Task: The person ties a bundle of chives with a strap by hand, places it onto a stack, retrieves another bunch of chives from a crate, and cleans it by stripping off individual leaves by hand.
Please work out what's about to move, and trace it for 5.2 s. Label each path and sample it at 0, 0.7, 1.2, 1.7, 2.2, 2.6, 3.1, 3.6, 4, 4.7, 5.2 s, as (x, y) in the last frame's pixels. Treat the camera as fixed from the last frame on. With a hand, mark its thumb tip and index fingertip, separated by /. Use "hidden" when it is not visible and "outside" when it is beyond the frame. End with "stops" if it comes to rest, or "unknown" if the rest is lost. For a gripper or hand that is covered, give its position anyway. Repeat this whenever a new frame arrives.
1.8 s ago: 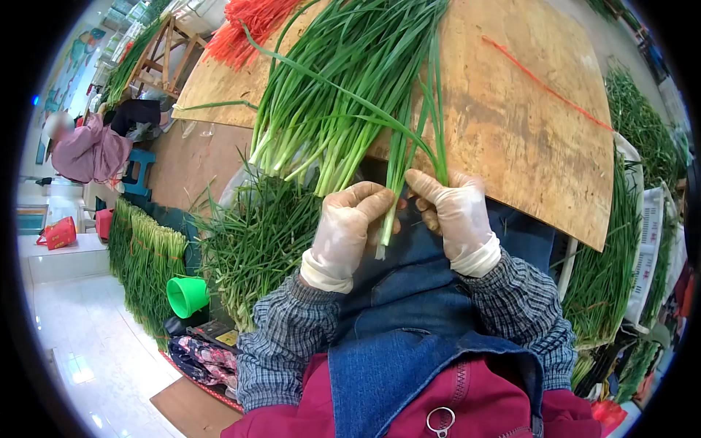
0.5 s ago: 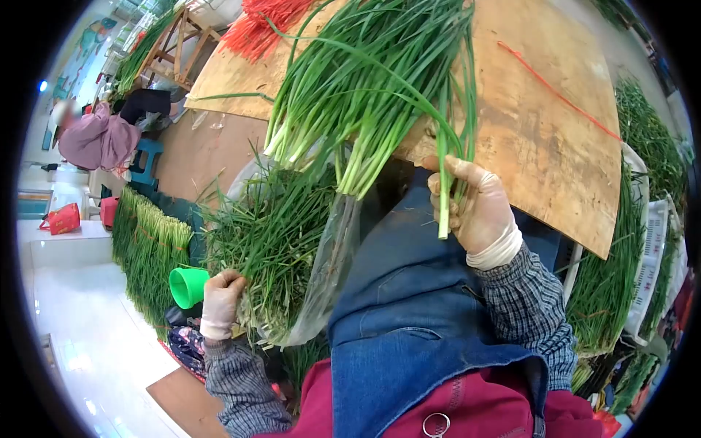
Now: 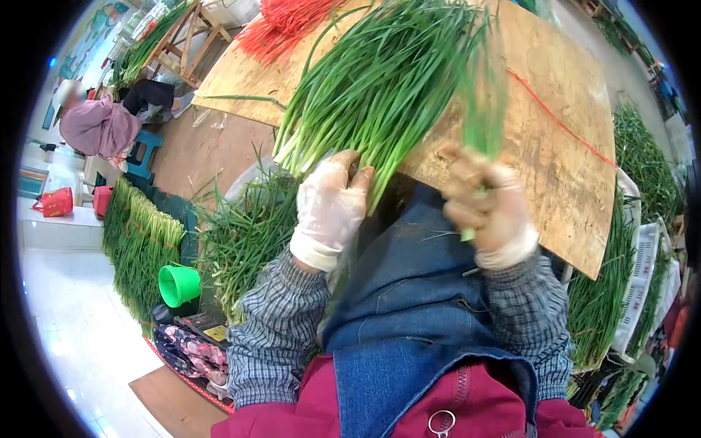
bunch of cleaned chives: (482, 126) (458, 160) (464, 161) (466, 163) (463, 159) (462, 161) (464, 161) (472, 152) (475, 150) (478, 149) (468, 145)
left hand: (362, 173)/(356, 165) (407, 195)/(412, 205) (403, 189)/(411, 203) (421, 191)/(422, 203) (436, 204)/(431, 205) (444, 226)/(441, 234) (434, 224)/(433, 238) (215, 298)/(212, 299) (406, 192)/(401, 173) (407, 175)/(400, 168) (427, 183)/(419, 185)
right hand: (472, 154)/(447, 156) (426, 190)/(426, 189) (439, 189)/(435, 187) (443, 191)/(442, 186) (442, 187)/(438, 188) (448, 188)/(436, 187) (454, 181)/(435, 173) (457, 179)/(444, 181) (456, 181)/(446, 183) (455, 176)/(438, 183) (437, 177)/(440, 180)

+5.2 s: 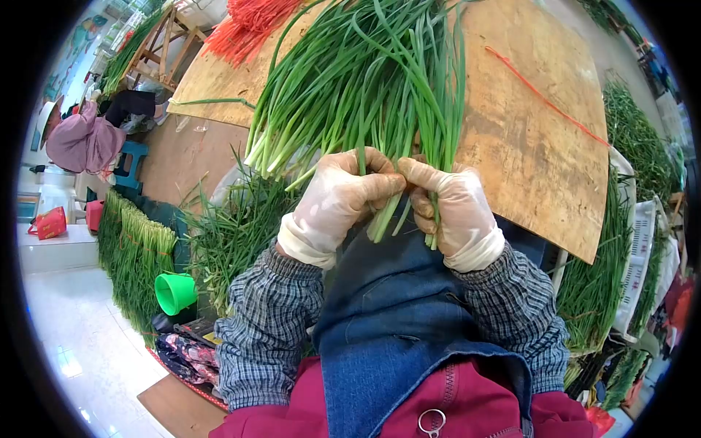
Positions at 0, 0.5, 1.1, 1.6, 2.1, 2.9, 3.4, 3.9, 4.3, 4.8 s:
bunch of cleaned chives: (441, 131) (455, 132) (458, 131) (465, 137) (462, 140) (445, 135) (441, 135) (438, 134) stops
left hand: (398, 176)/(391, 179) (383, 170)/(384, 170) (293, 242)/(293, 239) (360, 243)/(356, 229) (410, 217)/(405, 210) (380, 203)/(379, 200) (355, 177)/(361, 182) (398, 166)/(398, 181) (348, 172)/(354, 181) (295, 241)/(299, 241)
right hand: (409, 169)/(413, 171) (433, 173)/(423, 176) (449, 168)/(434, 169) (452, 171)/(445, 170) (444, 180)/(438, 182) (409, 171)/(413, 169) (414, 174)/(411, 175) (412, 169)/(412, 176) stops

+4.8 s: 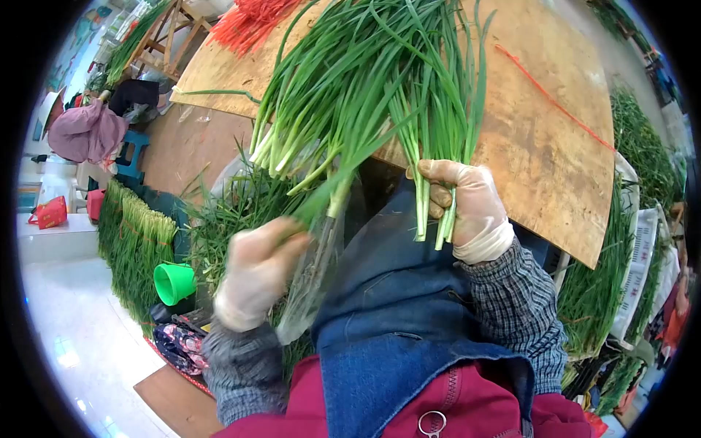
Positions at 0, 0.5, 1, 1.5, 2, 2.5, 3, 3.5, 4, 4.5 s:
bunch of cleaned chives: (445, 126) (431, 122) (427, 117) (434, 118) (437, 118) (445, 118) (445, 121) (450, 117) (446, 104) (432, 116)
left hand: (297, 236)/(301, 235) (294, 237)/(289, 223) (370, 184)/(364, 182) (380, 181)/(384, 194) (398, 186)/(400, 198) (375, 201)/(378, 187) (402, 186)/(397, 184) (247, 254)/(242, 251) (345, 197)/(325, 197) (341, 193)/(322, 175)
right hand: (424, 164)/(417, 171) (420, 163)/(410, 165) (402, 160)/(402, 162) (419, 155)/(414, 163) (423, 154)/(419, 162) (422, 154)/(423, 160) (415, 155)/(415, 162) (439, 149)/(428, 153) (440, 146)/(423, 147) (401, 165)/(395, 167)

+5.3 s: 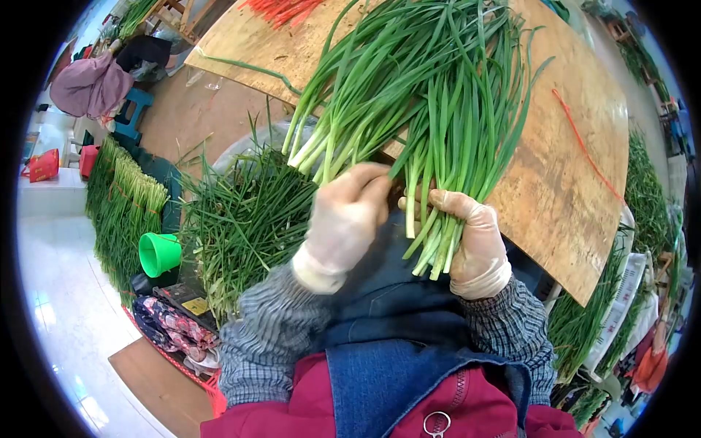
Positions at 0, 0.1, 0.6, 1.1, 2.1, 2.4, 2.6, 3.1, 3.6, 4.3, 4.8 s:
bunch of cleaned chives: (466, 148) (470, 146) (494, 131) (471, 129) stops
few chive stalks: hidden hidden (355, 126) (396, 115) (427, 137) (437, 142) (448, 138) (517, 133) (495, 139) hidden hidden
few chive stalks: hidden hidden hidden hidden hidden hidden hidden hidden (379, 137) (405, 107) (418, 105)
left hand: (376, 187)/(379, 180) (317, 223)/(326, 220) (329, 187)/(317, 182) (381, 192)/(374, 187) (390, 198)/(388, 186) (422, 204)/(419, 200) (417, 204)/(414, 198) (230, 267)/(232, 263) (342, 193)/(333, 174) (398, 227)/(391, 202) (348, 169)/(348, 165)
right hand: (439, 194)/(419, 182) (441, 193)/(421, 179) (465, 175)/(446, 163) (493, 163)/(491, 156) (454, 174)/(433, 161) (446, 179)/(433, 171) (445, 173)/(445, 168) (505, 159)/(499, 150) (502, 161)/(500, 159) (406, 147)/(405, 150) (413, 140)/(410, 145)

